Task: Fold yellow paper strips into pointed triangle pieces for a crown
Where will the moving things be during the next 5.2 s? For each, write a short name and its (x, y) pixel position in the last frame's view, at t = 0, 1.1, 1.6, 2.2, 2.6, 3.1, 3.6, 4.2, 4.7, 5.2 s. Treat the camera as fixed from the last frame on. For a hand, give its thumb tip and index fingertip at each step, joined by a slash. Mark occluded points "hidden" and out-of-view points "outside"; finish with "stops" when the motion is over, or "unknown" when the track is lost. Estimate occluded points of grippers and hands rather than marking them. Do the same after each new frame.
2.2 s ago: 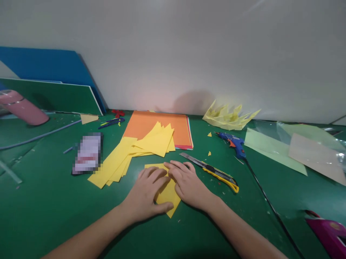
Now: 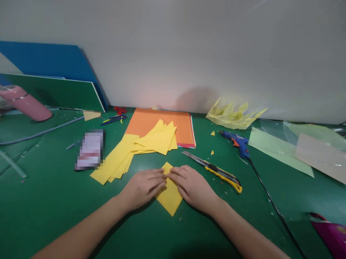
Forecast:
left hand: (164, 183)/(169, 184) (165, 187)/(168, 186) (165, 187)/(169, 186) (166, 188)/(170, 187) (166, 189)/(170, 187) (166, 189)/(168, 188) (163, 187)/(168, 185) (166, 193)/(167, 187) (161, 190)/(166, 187) (152, 182)/(153, 189)
right hand: (177, 182)/(166, 176) (172, 186)/(168, 183) (171, 186)/(168, 185) (172, 185)/(168, 186) (172, 186)/(168, 186) (177, 179)/(168, 178) (176, 183)/(165, 180) stops

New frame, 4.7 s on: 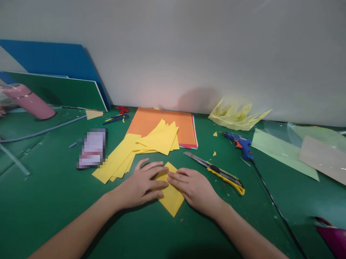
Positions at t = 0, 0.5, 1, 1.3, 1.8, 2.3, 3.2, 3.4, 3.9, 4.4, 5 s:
left hand: (163, 190)/(167, 187) (153, 182)/(154, 189) (160, 173)/(162, 176) (157, 171)/(164, 174) (161, 177)/(164, 176) (161, 176)/(164, 176) (164, 174)/(172, 170) (164, 174)/(172, 170) (163, 173)/(173, 169) (160, 175)/(172, 168) (169, 183)/(165, 173)
right hand: (177, 184)/(166, 179) (177, 184)/(166, 180) (177, 184)/(166, 179) (177, 184)/(167, 180) (177, 184)/(167, 180) (176, 184)/(166, 179) (179, 184)/(168, 183) (178, 184)/(168, 183) (185, 176)/(178, 179) (178, 182)/(176, 179) (174, 185)/(171, 169)

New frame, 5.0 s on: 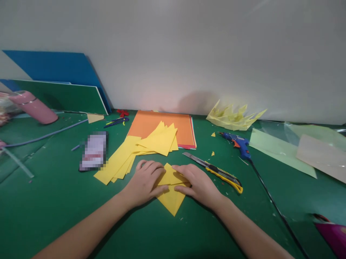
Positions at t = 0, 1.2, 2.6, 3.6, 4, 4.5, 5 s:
left hand: (169, 183)/(165, 174) (176, 199)/(176, 183) (174, 197)/(176, 183) (173, 197)/(175, 182) (172, 197)/(177, 174) (172, 197)/(176, 176) (173, 197)/(174, 173)
right hand: (174, 185)/(171, 170) (186, 167)/(181, 164) (184, 176)/(178, 178) (184, 176)/(178, 178) (184, 176)/(179, 179) (186, 177)/(180, 180) (182, 174)/(173, 170)

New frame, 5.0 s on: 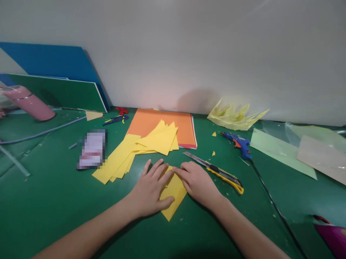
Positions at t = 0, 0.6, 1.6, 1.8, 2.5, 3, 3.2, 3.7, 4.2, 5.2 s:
left hand: (173, 197)/(174, 172) (174, 197)/(174, 170) (158, 174)/(164, 170) (161, 172)/(161, 168) (157, 169)/(158, 162) (155, 168)/(155, 161) (157, 171)/(155, 164) (157, 173)/(159, 177) (156, 179)/(162, 182) (157, 178)/(161, 184)
right hand: (182, 174)/(173, 170) (192, 169)/(184, 170) (180, 179)/(172, 179) (182, 180)/(172, 177) (178, 176)/(169, 166) (180, 175)/(170, 165) (181, 176)/(168, 169) stops

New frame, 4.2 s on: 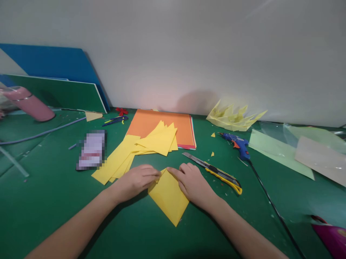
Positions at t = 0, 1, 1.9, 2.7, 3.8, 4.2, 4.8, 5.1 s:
left hand: (155, 180)/(161, 183) (156, 179)/(160, 185) (157, 178)/(153, 187) (154, 181)/(153, 189) (164, 190)/(159, 191) (160, 187)/(163, 189) (160, 193)/(154, 194) (158, 194)/(150, 193)

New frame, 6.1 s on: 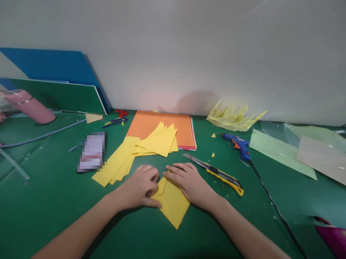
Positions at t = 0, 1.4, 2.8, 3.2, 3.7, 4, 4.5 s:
folded yellow paper piece: (171, 199) (169, 179) (166, 177) (167, 177) (166, 177) (165, 176) (166, 173)
left hand: (161, 207)/(148, 196) (161, 181)/(155, 179) (159, 180)/(161, 168) (159, 178)/(162, 172) (158, 177)/(159, 171) (156, 177)/(157, 172) (153, 176)/(156, 172)
right hand: (178, 181)/(163, 175) (181, 171)/(184, 173) (177, 179)/(173, 170) (179, 175)/(175, 169) (182, 175)/(178, 171) (182, 176)/(179, 174) (186, 173)/(183, 172)

